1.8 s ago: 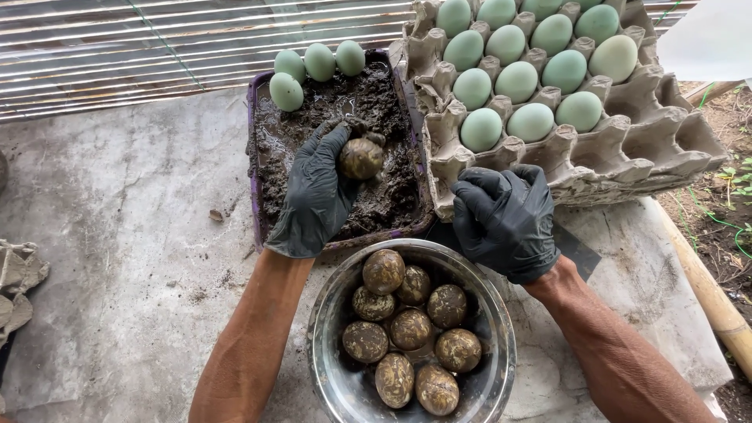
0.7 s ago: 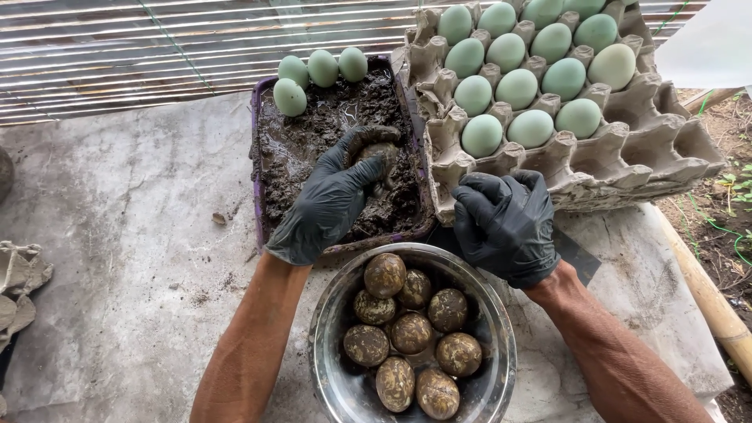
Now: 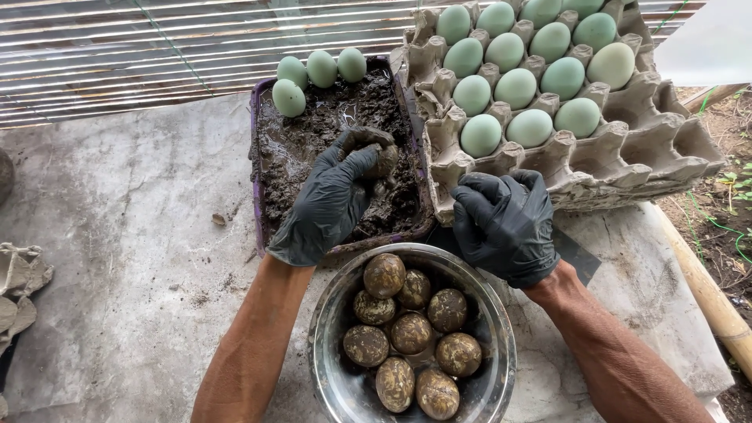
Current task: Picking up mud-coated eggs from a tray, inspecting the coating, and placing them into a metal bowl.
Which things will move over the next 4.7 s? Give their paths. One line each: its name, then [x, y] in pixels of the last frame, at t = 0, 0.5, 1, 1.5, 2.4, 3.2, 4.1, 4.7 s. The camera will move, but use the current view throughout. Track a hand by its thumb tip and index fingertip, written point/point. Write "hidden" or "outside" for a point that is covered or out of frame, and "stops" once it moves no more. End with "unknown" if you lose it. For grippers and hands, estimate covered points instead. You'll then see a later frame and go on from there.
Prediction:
mud-coated egg: [376, 159] [367, 174] [384, 176] [419, 169] [396, 168] [424, 181] [428, 197] [433, 187]
left hand: [388, 152]/[387, 139] [384, 155]/[379, 144] [392, 166]/[395, 153] [424, 176]/[437, 160] [400, 158]/[414, 147] [431, 173]/[441, 156] [440, 194]/[450, 172] [440, 175]/[452, 160]
right hand: [459, 206]/[460, 202] [457, 207]/[459, 203] [457, 209]/[458, 202] [462, 206]/[465, 200] [518, 247]/[518, 223] [546, 345]/[545, 332] [559, 346]/[553, 337] [561, 346]/[555, 340]

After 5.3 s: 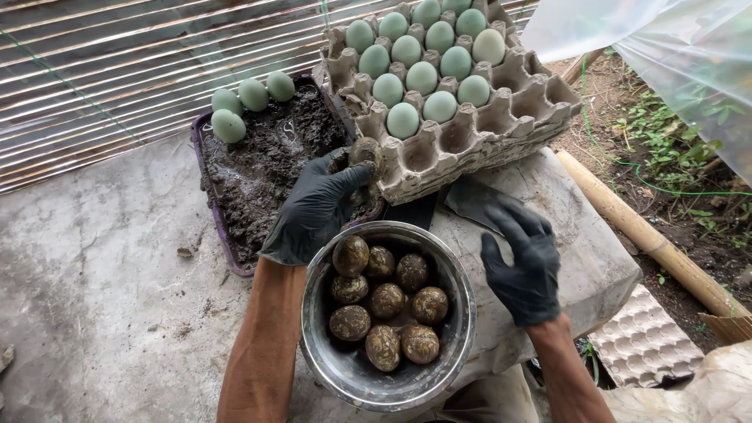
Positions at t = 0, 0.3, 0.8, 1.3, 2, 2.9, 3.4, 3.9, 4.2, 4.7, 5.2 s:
mud-coated egg: [365, 159] [356, 165] [357, 159] [355, 161] [356, 166] [354, 163] [349, 169] [341, 162] [335, 158] [337, 152] [339, 152]
dark square sheet: [476, 202] [476, 202] [476, 202] [485, 215] [500, 230] [507, 227] [478, 226] stops
left hand: [378, 166]/[373, 153] [372, 153]/[371, 136] [362, 148]/[359, 135] [359, 149]/[354, 139] [366, 148]/[361, 140] [350, 143]/[355, 143] [362, 155]/[360, 146] [374, 171]/[358, 142] [345, 145]/[348, 145] [327, 126]/[346, 135] [344, 128]/[346, 126]
right hand: [485, 235]/[486, 209] [472, 185]/[479, 149] [482, 185]/[489, 151] [481, 228]/[494, 196] [510, 243]/[503, 226] [521, 235]/[522, 235] [487, 241]/[527, 208] [494, 239]/[511, 218] [496, 240]/[505, 221] stops

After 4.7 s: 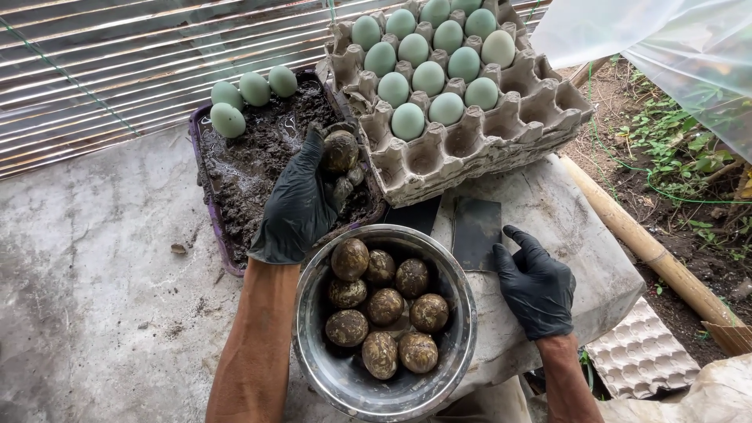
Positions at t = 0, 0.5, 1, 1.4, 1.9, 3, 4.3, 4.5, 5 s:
mud-coated egg: [340, 152] [341, 152] [341, 158] [341, 145] [345, 150] [338, 153] [402, 234] [400, 241] [399, 249]
left hand: [331, 125]/[350, 135] [348, 128]/[350, 125] [347, 134]/[351, 134] [359, 141]/[352, 128] [345, 137]/[344, 126] [335, 137]/[339, 140] [415, 257]/[423, 194] [412, 263]/[424, 203] [397, 208]/[404, 198]

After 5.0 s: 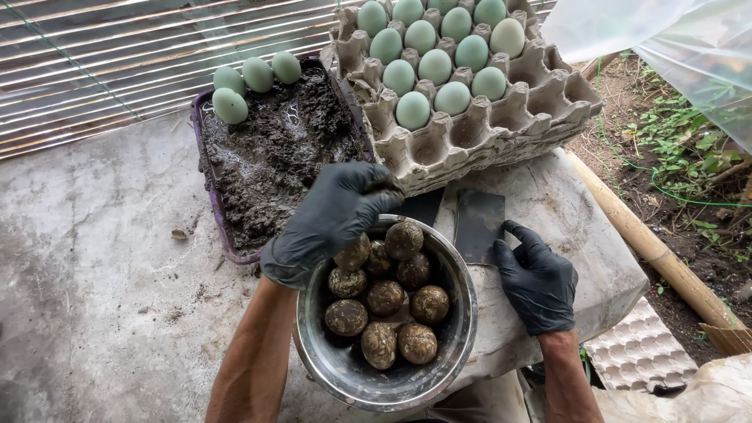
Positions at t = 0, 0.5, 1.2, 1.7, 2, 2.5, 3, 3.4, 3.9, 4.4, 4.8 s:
pale green egg: [229, 106] [228, 105] [245, 118] [276, 102] [292, 114] [301, 139] [314, 166] [319, 186] [318, 188] [293, 162] [280, 161]
left hand: [401, 198]/[408, 188] [245, 122]/[233, 98] [240, 118]/[242, 104] [294, 106]/[279, 86] [286, 100]/[293, 112] [296, 127]/[302, 131] [302, 151]/[302, 126] [320, 168]/[314, 183] [331, 205]/[319, 183] [296, 148]/[304, 153] [291, 155]/[299, 138]

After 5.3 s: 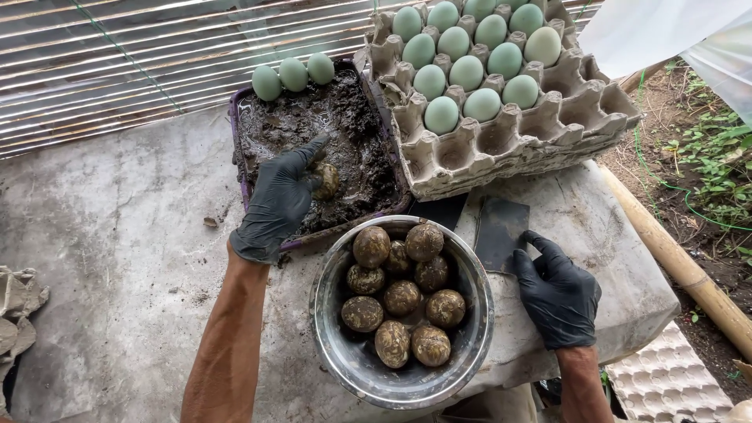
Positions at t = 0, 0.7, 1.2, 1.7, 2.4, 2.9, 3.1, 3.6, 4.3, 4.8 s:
pale green egg: [323, 180] [342, 181] [333, 175] [322, 189] [331, 174] [343, 168] [338, 164] [323, 153] [334, 145] [328, 148]
left hand: [323, 178]/[330, 138] [353, 185]/[349, 174] [336, 182]/[335, 162] [340, 179]/[333, 167] [341, 191]/[330, 186] [334, 140]/[351, 150] [327, 148]/[344, 133] [346, 157]/[335, 140] [339, 139]/[347, 147] [301, 125]/[334, 139]

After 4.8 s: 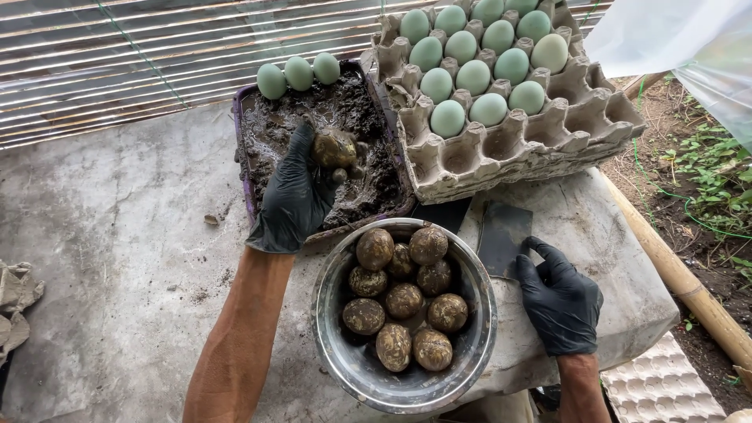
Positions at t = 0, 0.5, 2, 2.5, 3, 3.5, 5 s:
pale green egg: [334, 149] [335, 150] [342, 147] [339, 151] [338, 166] [341, 158] [333, 140]
left hand: [308, 125]/[339, 140] [343, 148]/[339, 153] [346, 145]/[343, 128] [332, 140]/[342, 138] [346, 155]/[346, 149] [336, 151]/[343, 128] [317, 135]/[334, 133]

